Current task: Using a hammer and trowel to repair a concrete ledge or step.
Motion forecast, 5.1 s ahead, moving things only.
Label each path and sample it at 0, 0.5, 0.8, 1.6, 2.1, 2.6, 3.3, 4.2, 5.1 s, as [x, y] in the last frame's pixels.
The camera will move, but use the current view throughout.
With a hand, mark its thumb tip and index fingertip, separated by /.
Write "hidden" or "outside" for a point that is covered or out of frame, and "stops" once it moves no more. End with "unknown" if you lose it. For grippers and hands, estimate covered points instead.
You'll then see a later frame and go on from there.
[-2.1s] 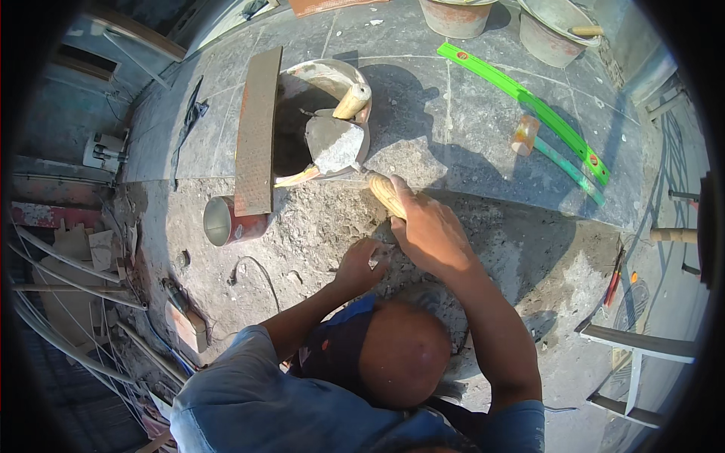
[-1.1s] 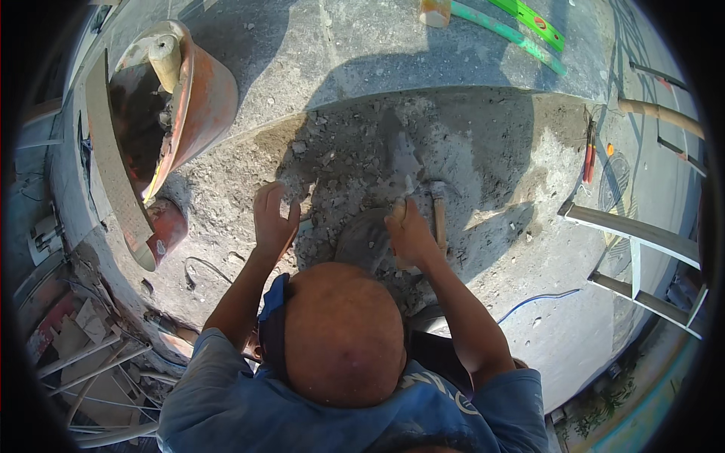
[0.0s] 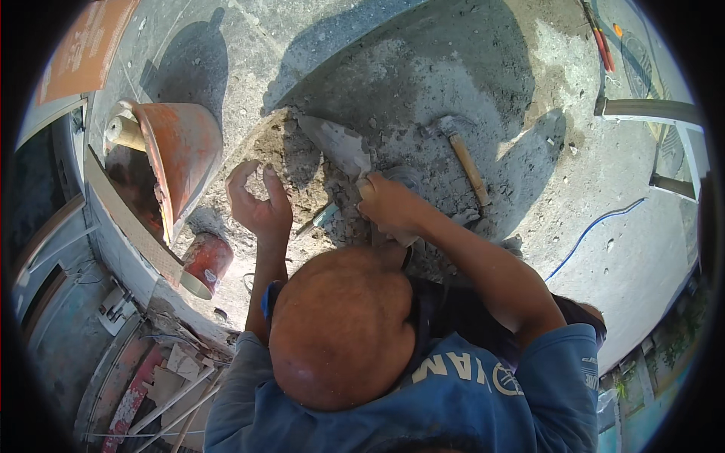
steel trowel with wooden handle: [347, 153] [382, 119] [365, 147] [340, 167] [338, 163] [501, 91] [369, 62] [401, 86] [396, 57]
chisel with teal handle: [319, 217] [319, 217] [319, 217] [319, 217] [299, 206] [348, 155] [337, 180] [357, 115] [341, 208]
left hand: [269, 166]/[254, 160] [272, 165]/[262, 161] [284, 158]/[274, 152] [332, 257]/[323, 245] [310, 231]/[301, 220] [354, 154]/[351, 139] [351, 176]/[343, 165] [338, 92]/[344, 94] [313, 190]/[302, 174]
right hand: [363, 204]/[369, 184] [386, 187]/[396, 168] [382, 196]/[392, 182] [360, 198]/[368, 177] [355, 208]/[363, 195] [504, 146]/[510, 129] [430, 53]/[425, 48] [451, 105]/[445, 91] [364, 97]/[375, 98]

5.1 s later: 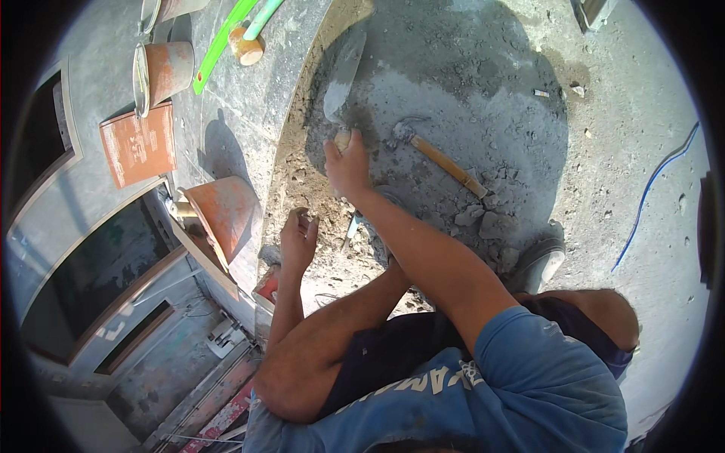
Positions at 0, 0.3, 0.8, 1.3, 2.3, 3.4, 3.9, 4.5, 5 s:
steel trowel with wooden handle: [339, 95] [331, 90] [351, 86] [318, 119] [304, 114] [326, 121] [304, 129] [401, 190] [314, 113]
left hand: [314, 220]/[305, 210] [307, 274]/[295, 258] [234, 215]/[227, 196] [261, 110]/[246, 89] stops
right hand: [326, 139]/[340, 134] [323, 131]/[343, 123] [349, 134]/[371, 121] [300, 170]/[318, 157] [299, 149]/[316, 145] [301, 155]/[315, 153] [300, 166]/[314, 163] [302, 157]/[320, 153] [305, 149]/[320, 147]

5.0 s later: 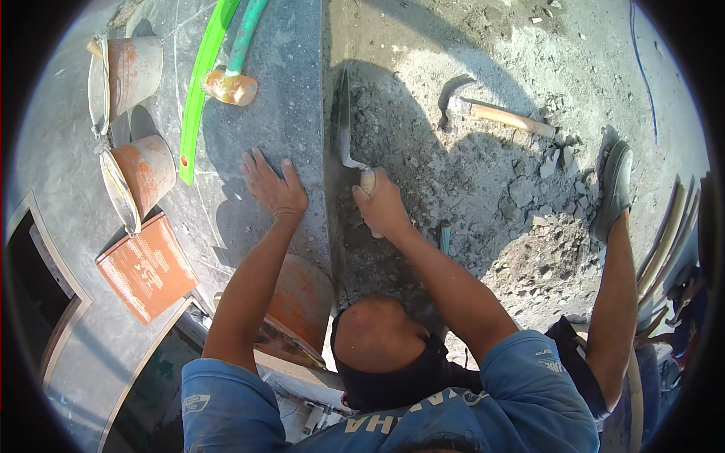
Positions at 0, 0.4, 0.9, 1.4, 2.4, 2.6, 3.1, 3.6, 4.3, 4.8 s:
steel trowel with wooden handle: [346, 136] [355, 79] [411, 41] [452, 71] [400, 173] [405, 248] [405, 249] [509, 31] [531, 45] [531, 45]
claw hammer with wooden handle: [500, 116] [500, 116] [500, 116] [500, 116] [500, 116] [500, 116] [500, 116] [500, 116] [479, 117] [514, 119]
chisel with teal handle: [445, 241] [445, 241] [445, 241] [445, 241] [445, 241] [445, 241] [445, 241] [445, 231] [430, 206] [459, 182]
right hand: [356, 181]/[369, 173] [357, 128]/[368, 125] [419, 118]/[432, 116] [529, 110]/[513, 87] [466, 186]/[456, 173] [462, 223]/[456, 212] [462, 225]/[449, 213] [546, 82]/[542, 50] [487, 133]/[488, 111] [514, 136]/[518, 135]

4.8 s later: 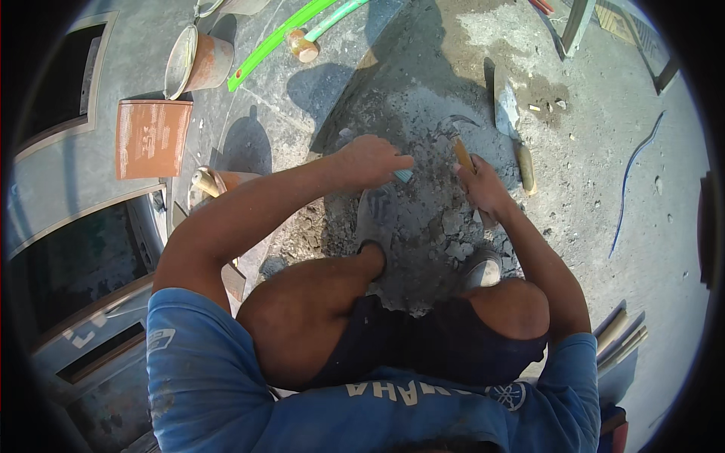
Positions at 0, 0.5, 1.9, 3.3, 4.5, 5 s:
claw hammer with wooden handle: [463, 156] [490, 124] [456, 133] [432, 109] [446, 92] [426, 118]
chisel with teal handle: [400, 173] [403, 109] [403, 104] [392, 82] [387, 99] [392, 98]
left hand: [386, 174]/[395, 165] [406, 112]/[401, 104] [402, 108]/[396, 101] [395, 88]/[385, 83] [392, 104]/[381, 96] [394, 103]/[386, 95]
right hand: [458, 168]/[464, 171] [474, 131]/[472, 140] [445, 134]/[438, 147] [434, 106]/[437, 119] [437, 95]/[440, 111] [426, 115]/[430, 132]

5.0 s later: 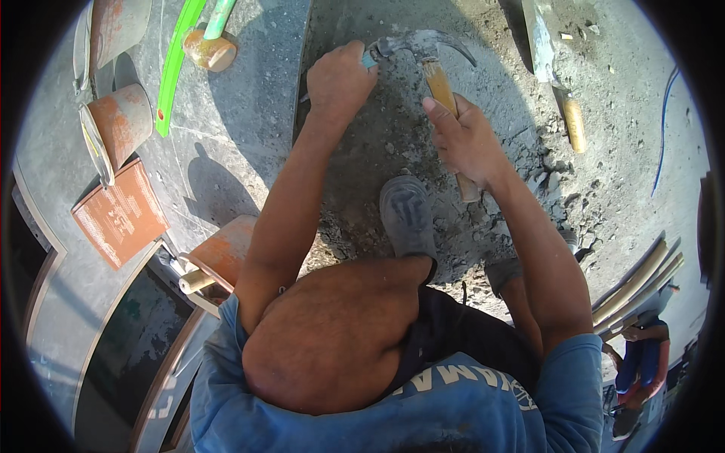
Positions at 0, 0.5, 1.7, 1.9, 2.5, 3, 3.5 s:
claw hammer with wooden handle: [439, 91] [471, 68] [535, 36] [431, 91] [431, 93] [449, 72] [436, 97]
left hand: [372, 66]/[357, 59] [368, 58]/[352, 56] [374, 71]/[356, 64] [371, 67]/[354, 60] [366, 61]/[346, 59] [371, 71]/[351, 67] [367, 76]/[349, 71]
right hand: [440, 89]/[450, 109] [456, 80]/[470, 102] [492, 52]/[482, 79] [446, 85]/[450, 103] [432, 91]/[446, 111] [439, 79]/[455, 103] [428, 99]/[443, 114]

